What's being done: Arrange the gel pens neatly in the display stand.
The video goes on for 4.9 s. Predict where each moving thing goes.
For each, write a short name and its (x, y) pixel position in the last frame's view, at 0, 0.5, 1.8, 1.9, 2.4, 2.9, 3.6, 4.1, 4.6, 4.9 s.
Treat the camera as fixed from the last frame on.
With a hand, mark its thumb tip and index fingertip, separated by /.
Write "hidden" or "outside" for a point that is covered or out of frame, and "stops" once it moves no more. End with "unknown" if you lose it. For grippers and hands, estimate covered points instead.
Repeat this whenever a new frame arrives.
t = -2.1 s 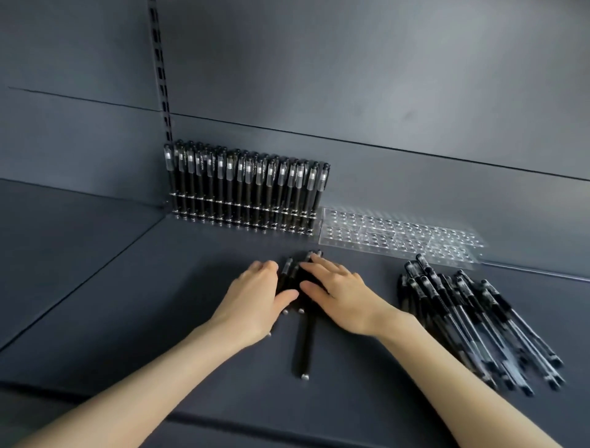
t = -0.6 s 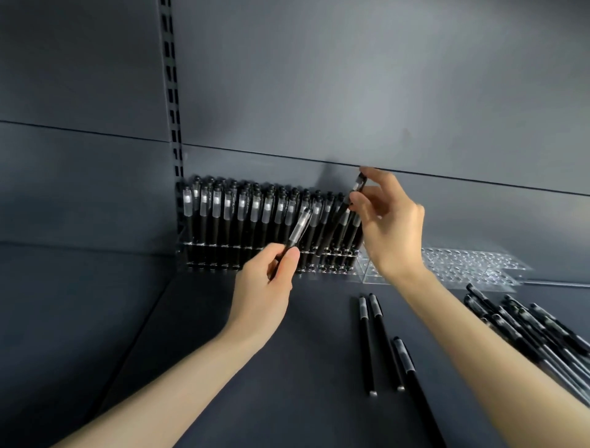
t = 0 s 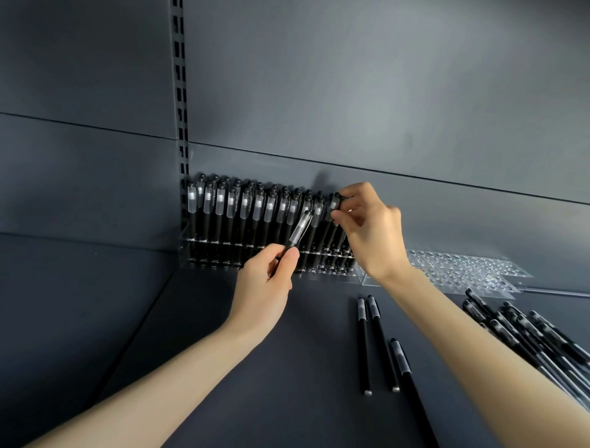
black gel pen: (289, 247) (289, 246) (338, 232) (337, 233) (334, 235) (355, 238) hidden hidden hidden hidden
black gel pen: (364, 345) (364, 345) (364, 345) (364, 345) (364, 345) (364, 345) (360, 362) (367, 355) (397, 289) (363, 320)
black gel pen: (383, 344) (383, 344) (383, 344) (383, 344) (383, 344) (383, 344) (365, 360) (372, 354) (405, 290) (370, 320)
black gel pen: (414, 394) (414, 394) (414, 394) (414, 394) (414, 394) (414, 394) (376, 373) (389, 352) (444, 319) (400, 340)
left hand: (294, 246)/(289, 273) (291, 249)/(297, 265) (290, 281)/(276, 263) (291, 280)/(277, 264) (291, 285)/(274, 273) (369, 330)/(346, 309) (387, 357)/(357, 340) (386, 336)/(367, 353) (419, 310)/(430, 298) (390, 321)/(400, 312)
right hand: (335, 209)/(340, 194) (334, 214)/(334, 200) (353, 208)/(352, 195) (352, 207)/(351, 194) (345, 215)/(344, 198) (373, 288)/(373, 288) (397, 335)/(386, 328) (405, 310)/(408, 295) (439, 252)/(438, 220) (398, 297)/(385, 259)

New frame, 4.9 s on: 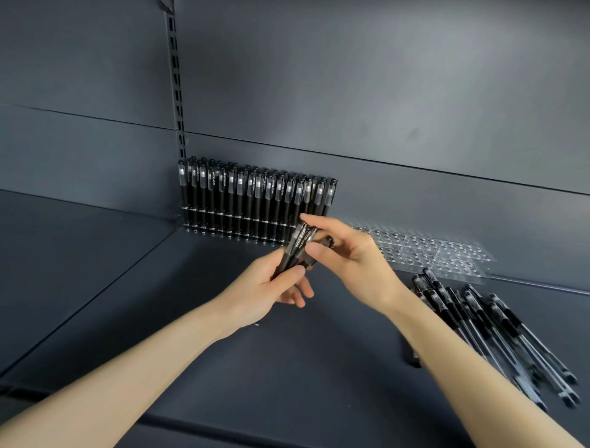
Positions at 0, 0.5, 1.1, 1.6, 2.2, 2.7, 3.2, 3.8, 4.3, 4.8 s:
black gel pen: (283, 263) (269, 239) (247, 219) (250, 220) (262, 226) (260, 229) (258, 222) (265, 222) (279, 228) (325, 190)
black gel pen: (289, 264) (276, 241) (255, 220) (258, 222) (273, 226) (312, 202) (316, 199) (312, 209) (302, 205) (302, 205)
black gel pen: (297, 272) (302, 214) (313, 191) (304, 206) (295, 202) hidden hidden hidden hidden hidden
left hand: (303, 265)/(316, 261) (285, 235)/(292, 243) (259, 209)/(255, 215) (264, 215)/(261, 234) (281, 226)/(286, 237) (276, 226)/(281, 240) (271, 222)/(268, 239) (272, 224)/(276, 236) (284, 237)/(291, 237) (270, 254)/(268, 227)
right hand: (308, 245)/(299, 214) (314, 194)/(323, 174) (324, 172)/(333, 162) (315, 184)/(316, 173) (287, 204)/(293, 198) (327, 182)/(338, 163) (326, 182)/(332, 166) (323, 196)/(321, 181) (298, 215)/(304, 203) (347, 172)/(352, 163)

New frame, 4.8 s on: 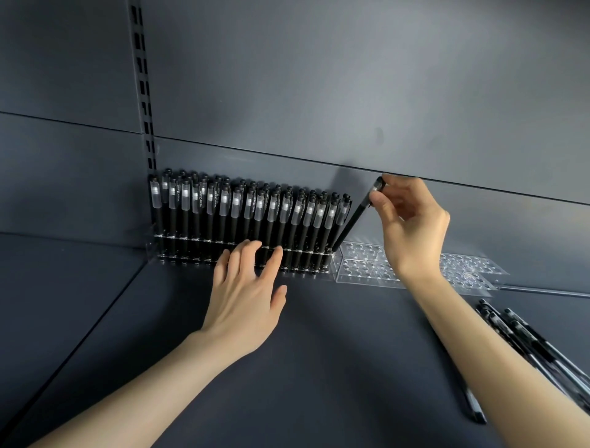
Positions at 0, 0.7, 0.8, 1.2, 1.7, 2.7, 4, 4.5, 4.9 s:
black gel pen: (357, 215) (337, 233) (337, 233) (335, 237) (337, 237) (411, 259) hidden hidden hidden
clear gel pen with black grip: hidden hidden hidden hidden hidden hidden (433, 305) (398, 207) (375, 205)
clear gel pen with black grip: hidden hidden hidden hidden hidden hidden (430, 320) (339, 240) (340, 245)
left hand: (278, 289)/(270, 254) (272, 289)/(267, 257) (272, 288)/(267, 258) (274, 289)/(267, 257) (275, 291)/(267, 261) (523, 352)/(459, 330) (465, 295)/(467, 292) (357, 236)/(355, 256) (353, 243)/(352, 257)
right hand: (374, 190)/(381, 180) (353, 207)/(351, 193) (354, 206)/(350, 194) (349, 211)/(346, 199) (351, 216)/(347, 199) (532, 343)/(516, 335) (473, 274)/(480, 282) (412, 183)/(435, 174) (384, 179)/(403, 170)

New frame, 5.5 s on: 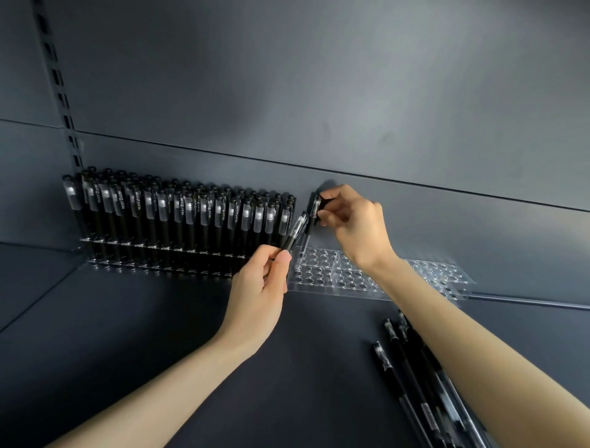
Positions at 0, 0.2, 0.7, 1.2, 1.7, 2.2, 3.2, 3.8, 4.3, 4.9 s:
clear gel pen with black grip: (282, 252) (286, 255) (318, 248) (334, 213) (318, 234) stops
clear gel pen with black grip: hidden hidden hidden hidden hidden hidden (376, 369) (421, 304) (370, 217) (332, 230)
clear gel pen with black grip: hidden hidden hidden hidden hidden hidden (377, 411) (407, 372) (298, 257) (290, 257)
left hand: (286, 251)/(290, 267) (288, 255)/(294, 268) (313, 269)/(320, 267) (314, 295)/(305, 270) (315, 296)/(303, 273) (340, 295)/(326, 290) (438, 367)/(412, 364) (463, 328)/(469, 333) (325, 232)/(325, 258) (303, 237)/(314, 247)
right hand: (324, 211)/(320, 199) (323, 212)/(320, 197) (333, 226)/(337, 206) (350, 191)/(357, 173) (330, 212)/(327, 197) (361, 221)/(358, 216) (470, 370)/(441, 328) (471, 289)/(485, 289) (377, 199)/(410, 184) (344, 211)/(345, 192)

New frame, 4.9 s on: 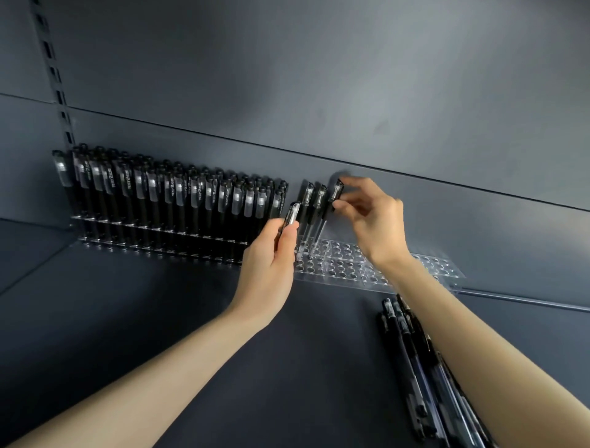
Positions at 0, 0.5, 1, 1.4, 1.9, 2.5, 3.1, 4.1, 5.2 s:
clear gel pen with black grip: (278, 243) (300, 247) (332, 237) (351, 205) (332, 225) stops
clear gel pen with black grip: hidden hidden hidden hidden hidden hidden hidden (399, 298) (343, 226)
clear gel pen with black grip: hidden hidden hidden hidden hidden hidden hidden (400, 319) (311, 231)
left hand: (291, 223)/(302, 233) (303, 241)/(316, 250) (326, 257)/(326, 252) (321, 284)/(311, 257) (320, 284)/(310, 258) (350, 291)/(335, 279) (442, 356)/(390, 336) (428, 307)/(436, 321) (311, 232)/(314, 253)
right hand: (336, 199)/(337, 180) (340, 202)/(342, 199) (340, 218)/(349, 193) (364, 182)/(379, 167) (341, 204)/(341, 187) (373, 217)/(369, 213) (454, 356)/(430, 321) (442, 273)/(439, 272) (359, 203)/(358, 188)

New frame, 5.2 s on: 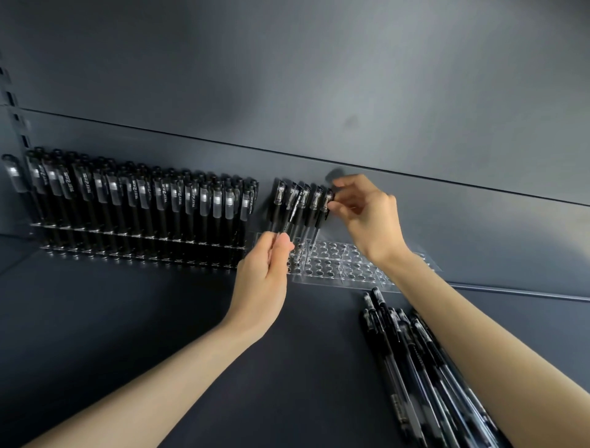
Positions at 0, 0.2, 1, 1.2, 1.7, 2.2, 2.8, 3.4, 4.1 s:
clear gel pen with black grip: (285, 230) (289, 230) (327, 242) (328, 245) (354, 202) (331, 224) (329, 229) stops
small bunch of clear gel pens: hidden hidden hidden hidden hidden hidden hidden (385, 370) (444, 349)
left hand: (282, 232)/(288, 253) (283, 233)/(294, 253) (319, 257)/(329, 259) (324, 261)/(334, 258) (307, 277)/(302, 256) (306, 279)/(301, 258) (319, 291)/(304, 282) (416, 343)/(366, 318) (484, 345)/(459, 333)
right hand: (333, 200)/(331, 185) (335, 202)/(332, 191) (334, 222)/(347, 206) (336, 223)/(346, 203) (359, 178)/(379, 162) (335, 205)/(341, 187) (357, 217)/(355, 207) (429, 345)/(405, 310) (454, 302)/(450, 290)

